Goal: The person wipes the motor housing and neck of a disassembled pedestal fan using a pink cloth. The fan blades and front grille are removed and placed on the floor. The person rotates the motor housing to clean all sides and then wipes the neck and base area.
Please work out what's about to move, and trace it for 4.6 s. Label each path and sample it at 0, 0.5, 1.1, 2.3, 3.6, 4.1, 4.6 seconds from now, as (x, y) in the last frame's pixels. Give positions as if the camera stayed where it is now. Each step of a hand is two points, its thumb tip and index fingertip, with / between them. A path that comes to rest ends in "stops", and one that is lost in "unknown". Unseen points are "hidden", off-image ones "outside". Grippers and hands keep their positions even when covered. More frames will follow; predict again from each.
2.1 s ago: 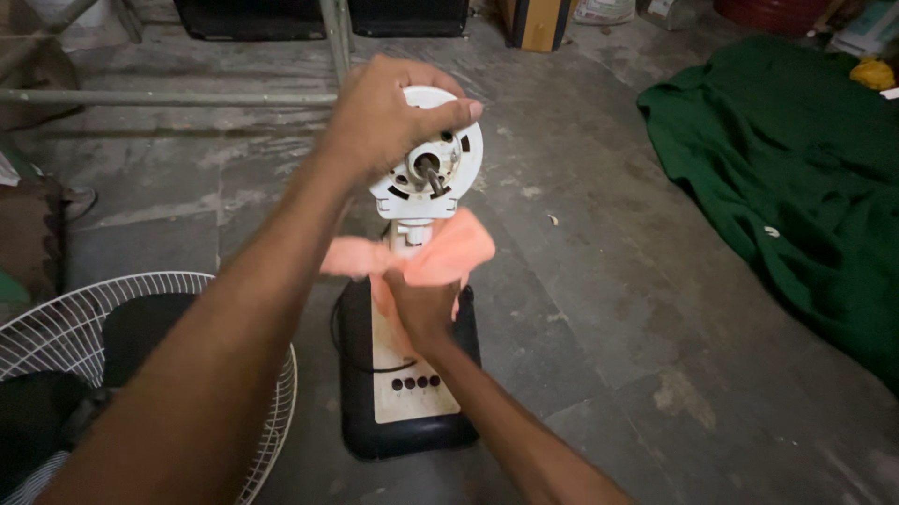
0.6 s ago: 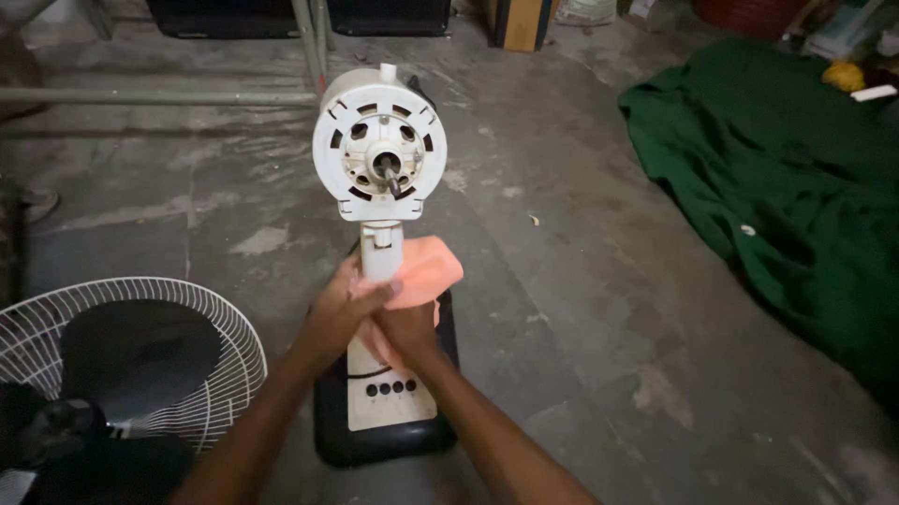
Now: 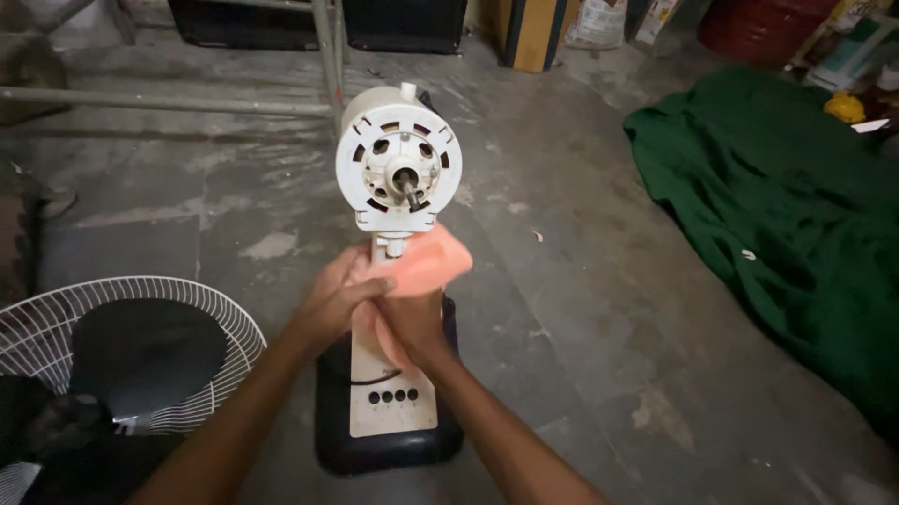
pink cloth: (417, 269) (417, 262) (416, 253) (399, 273) (396, 278) (397, 289) (393, 260)
left hand: (387, 282)/(386, 249) (395, 295)/(374, 245) (353, 244)/(357, 233) (405, 380)/(386, 327) (396, 383)/(370, 336) (398, 387)/(370, 333) (402, 379)/(372, 333)

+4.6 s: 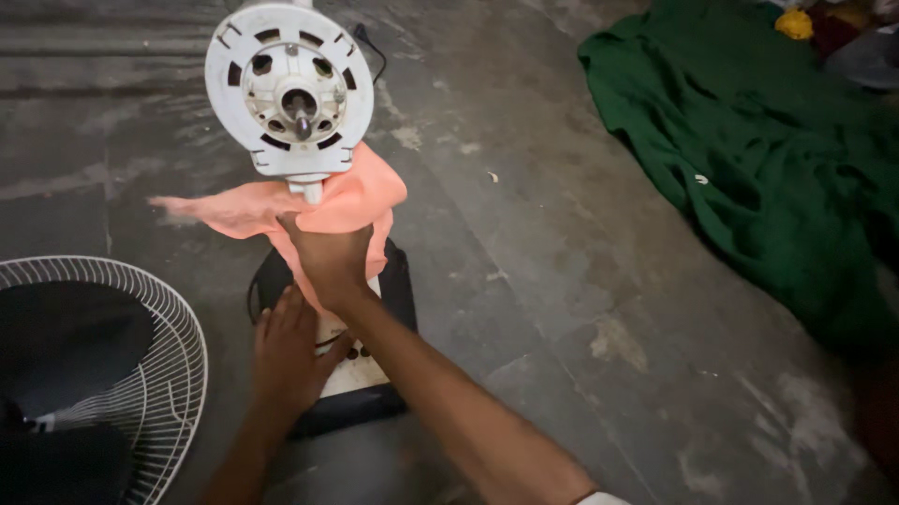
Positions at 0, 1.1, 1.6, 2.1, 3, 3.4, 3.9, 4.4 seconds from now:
pink cloth: (323, 208) (345, 296) (357, 273) (363, 272) (363, 266) (357, 286) (360, 282) (359, 269)
left hand: (351, 335)/(313, 291) (310, 344)/(306, 328) (303, 343)/(285, 305) (304, 332)/(286, 297) (304, 327)/(289, 303) (307, 334)/(291, 295) (303, 337)/(296, 323) (300, 327)/(293, 317)
right hand: (289, 205)/(295, 208) (321, 339)/(330, 308) (325, 297)/(343, 270) (327, 295)/(346, 266) (327, 304)/(345, 270) (320, 326)/(331, 295) (322, 318)/(339, 283) (314, 298)/(330, 262)

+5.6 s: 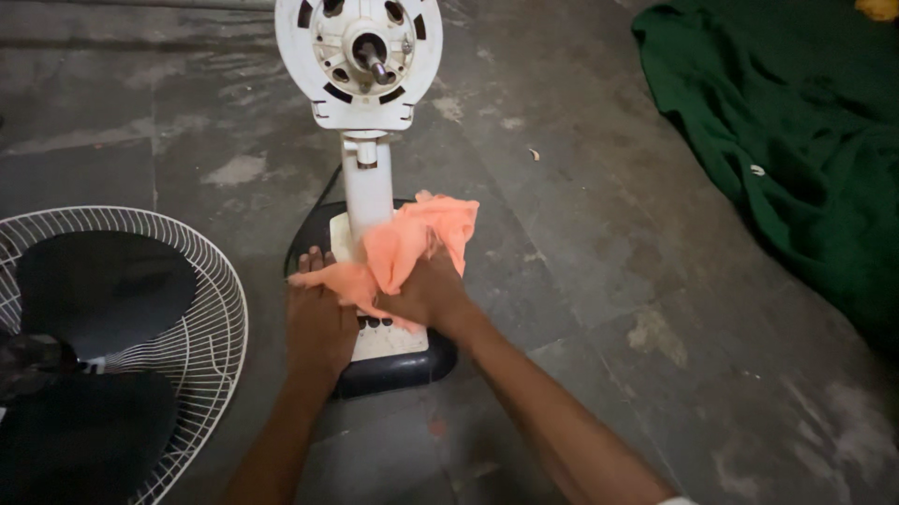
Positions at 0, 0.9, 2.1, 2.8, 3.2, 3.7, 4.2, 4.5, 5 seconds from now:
pink cloth: (399, 252) (403, 244) (387, 242) (374, 245) (371, 261) (383, 242) (388, 223) (392, 234) (387, 231)
white fan body with black base: (367, 166) (367, 166) (337, 177) stops
left hand: (345, 296)/(327, 258) (344, 285)/(325, 252) (353, 187)/(342, 153) (360, 171)/(351, 133) (364, 174)/(350, 131) (358, 172)/(344, 129) (360, 175)/(344, 130) (362, 176)/(341, 133) (365, 168)/(337, 131)
right hand: (376, 293)/(387, 266) (377, 280)/(390, 265) (367, 268)/(379, 256) (353, 270)/(361, 245) (351, 312)/(356, 280) (354, 271)/(362, 234) (372, 232)/(372, 191) (368, 266)/(369, 213) (367, 255)/(371, 231)

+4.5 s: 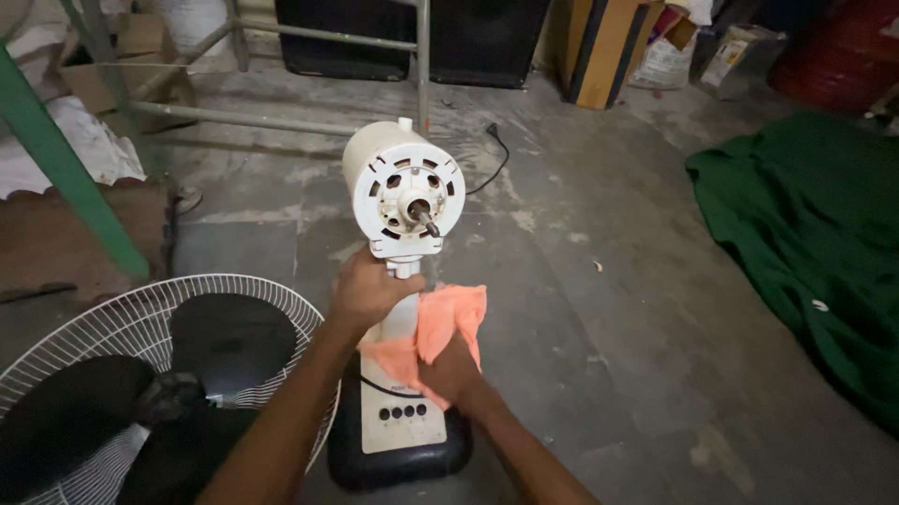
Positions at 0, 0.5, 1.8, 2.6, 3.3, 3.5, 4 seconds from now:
pink cloth: (435, 330) (432, 326) (419, 341) (459, 363) (450, 382) (441, 403) (442, 346)
left hand: (417, 281)/(407, 248) (421, 276)/(404, 246) (419, 275)/(403, 259) (418, 259)/(408, 247) (414, 259)/(406, 251) (413, 258)/(407, 257) (414, 267)/(409, 267)
right hand: (411, 356)/(419, 310) (412, 345)/(419, 324) (427, 362)/(419, 333) (433, 375)/(433, 338) (424, 416)/(434, 370) (410, 447)/(420, 396) (418, 361)/(441, 315)

